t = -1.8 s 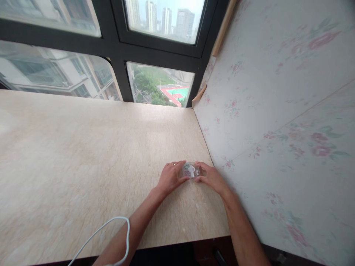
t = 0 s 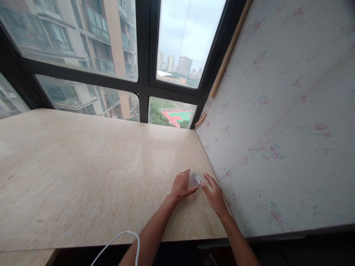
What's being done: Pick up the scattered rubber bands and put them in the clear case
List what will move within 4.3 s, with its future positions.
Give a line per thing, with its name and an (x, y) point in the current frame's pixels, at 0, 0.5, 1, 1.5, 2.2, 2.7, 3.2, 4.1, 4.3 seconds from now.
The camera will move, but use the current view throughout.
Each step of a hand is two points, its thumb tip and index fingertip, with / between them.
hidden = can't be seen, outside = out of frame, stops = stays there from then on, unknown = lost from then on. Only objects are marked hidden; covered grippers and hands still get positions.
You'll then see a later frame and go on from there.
clear plastic case: (197, 180) (198, 181) (198, 181) (198, 181) (199, 179) (182, 174) (132, 182) (137, 171) (139, 171)
clear plastic lid with label: (197, 178) (198, 179) (198, 179) (198, 179) (199, 178) (182, 172) (132, 180) (138, 169) (140, 169)
bunch of colored rubber bands: (197, 180) (198, 181) (198, 181) (198, 181) (198, 180) (181, 174) (131, 183) (137, 172) (139, 172)
left hand: (196, 188)/(191, 170) (137, 192)/(141, 195) (137, 205)/(136, 211) (135, 205)/(133, 211) (137, 205)/(136, 211) (137, 204)/(139, 209) (130, 193)/(127, 183) (136, 173)/(137, 167) (140, 172)/(141, 166)
right hand: (202, 183)/(203, 174) (169, 202)/(166, 213) (162, 202)/(171, 215) (167, 198)/(175, 212) (199, 181)/(202, 175) (180, 181)/(182, 163) (130, 189)/(132, 170) (141, 174)/(135, 172) (143, 174)/(138, 172)

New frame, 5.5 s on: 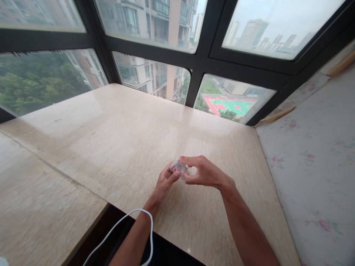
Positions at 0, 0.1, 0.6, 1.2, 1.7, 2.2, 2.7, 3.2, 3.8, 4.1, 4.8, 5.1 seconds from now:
clear plastic case: (179, 168) (178, 168) (179, 167) (176, 169) (127, 160) (115, 152) (116, 160) (169, 190) (245, 216) (252, 216) (254, 223) (254, 223)
clear plastic lid with label: (180, 166) (180, 166) (181, 165) (187, 158) (190, 159) (187, 164) (208, 173) (237, 208) (263, 185) (265, 187) (261, 191) (261, 191)
bunch of colored rubber bands: (178, 168) (178, 169) (179, 168) (176, 169) (128, 161) (126, 159) (123, 157) stops
left hand: (179, 172)/(183, 163) (179, 172)/(182, 162) (180, 173)/(181, 159) (169, 169)/(178, 162) (124, 155)/(130, 155) (121, 150)/(112, 149) (121, 160)/(106, 146) (176, 195)/(165, 176) (245, 230)/(248, 203) (254, 235)/(257, 207) (242, 227)/(243, 195) (171, 173)/(173, 163)
right hand: (185, 173)/(178, 170) (184, 173)/(177, 169) (184, 173)/(178, 171) (190, 163)/(183, 153) (191, 164)/(185, 154) (189, 170)/(185, 158) (211, 180)/(206, 168) (244, 213)/(232, 196) (267, 189)/(261, 184) (260, 186)/(259, 180) (271, 224)/(266, 208) (254, 240)/(246, 225)

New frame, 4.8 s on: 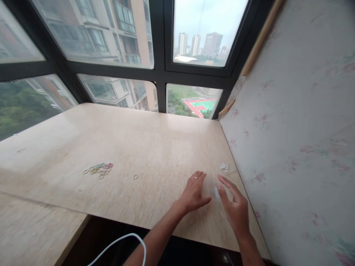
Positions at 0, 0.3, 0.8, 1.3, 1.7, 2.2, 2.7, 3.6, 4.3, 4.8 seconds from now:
bunch of colored rubber bands: (100, 169) (100, 169) (100, 169) (107, 168) (120, 168) (120, 165) (117, 170) (114, 166) (120, 165) (122, 164)
left hand: (209, 200)/(207, 174) (147, 173)/(148, 164) (122, 179)/(125, 181) (109, 168)/(107, 166) (110, 167)/(112, 162) (118, 169)/(121, 164) (110, 165)/(114, 164) (86, 163)/(92, 160) (76, 210)/(76, 213) (112, 167)/(112, 168)
right hand: (219, 187)/(218, 177) (211, 203)/(208, 196) (183, 203)/(180, 198) (152, 201)/(148, 201) (129, 180)/(122, 178) (121, 170)/(116, 159) (123, 162)/(121, 165) (115, 176)/(112, 172) (127, 168)/(127, 166) (133, 165)/(131, 157)

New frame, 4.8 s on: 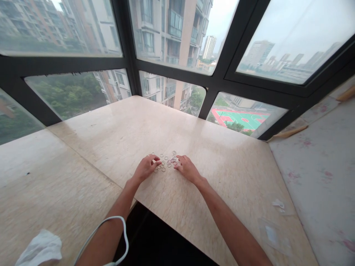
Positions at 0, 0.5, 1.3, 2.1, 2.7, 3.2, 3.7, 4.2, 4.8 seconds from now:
bunch of colored rubber bands: (168, 160) (162, 161) (162, 158) (173, 161) (174, 158) (168, 157) (170, 154) (171, 157) (173, 159)
left hand: (160, 161)/(159, 162) (159, 163)/(164, 162) (159, 157)/(161, 156) (176, 166)/(177, 158) (172, 155)/(170, 151) (158, 144)/(159, 144) (160, 163)/(164, 157) (161, 167)/(162, 161) (159, 164)/(162, 162)
right hand: (176, 165)/(175, 156) (163, 160)/(163, 159) (162, 162)/(162, 160) (178, 167)/(173, 166) (191, 157)/(189, 155) (191, 154)/(189, 155) (162, 165)/(159, 164) (182, 166)/(176, 163) (186, 178)/(180, 173)

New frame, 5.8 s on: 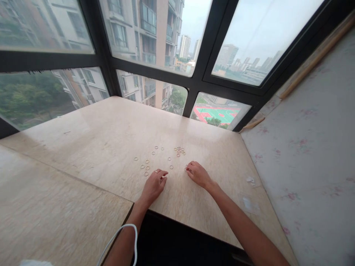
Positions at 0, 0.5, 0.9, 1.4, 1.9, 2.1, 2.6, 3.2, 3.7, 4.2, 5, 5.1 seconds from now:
bunch of colored rubber bands: (162, 159) (166, 159) (168, 159) (163, 158) (166, 158) (165, 158) (166, 158) (168, 159) (168, 159) (167, 156) (171, 158) (171, 159)
left hand: (165, 178)/(169, 175) (179, 152)/(181, 151) (167, 147)/(166, 147) (176, 157)/(176, 156) (181, 155)/(181, 154) (178, 157)/(177, 156) (165, 168)/(164, 168) (160, 153)/(161, 152) (157, 152)/(156, 147) (178, 168)/(174, 162) (184, 169)/(182, 168) (184, 169)/(182, 169)
right hand: (187, 170)/(186, 172) (203, 178)/(198, 175) (190, 158)/(186, 155) (194, 152)/(195, 151) (185, 161)/(183, 156) (186, 157)/(185, 153) (183, 162)/(180, 160) (217, 196)/(212, 193) (221, 204)/(216, 203) (223, 205)/(218, 204) stops

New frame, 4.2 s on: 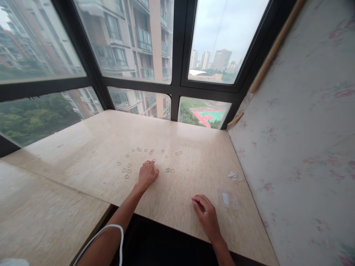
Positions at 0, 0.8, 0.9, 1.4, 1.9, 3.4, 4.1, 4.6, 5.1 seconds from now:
left hand: (157, 169)/(156, 164) (163, 170)/(163, 169) (163, 170)/(163, 170) (186, 186)/(187, 186) (188, 191)/(188, 194) (173, 193)/(179, 192) (126, 171)/(127, 172) (128, 171)/(127, 173) (156, 167)/(153, 168)

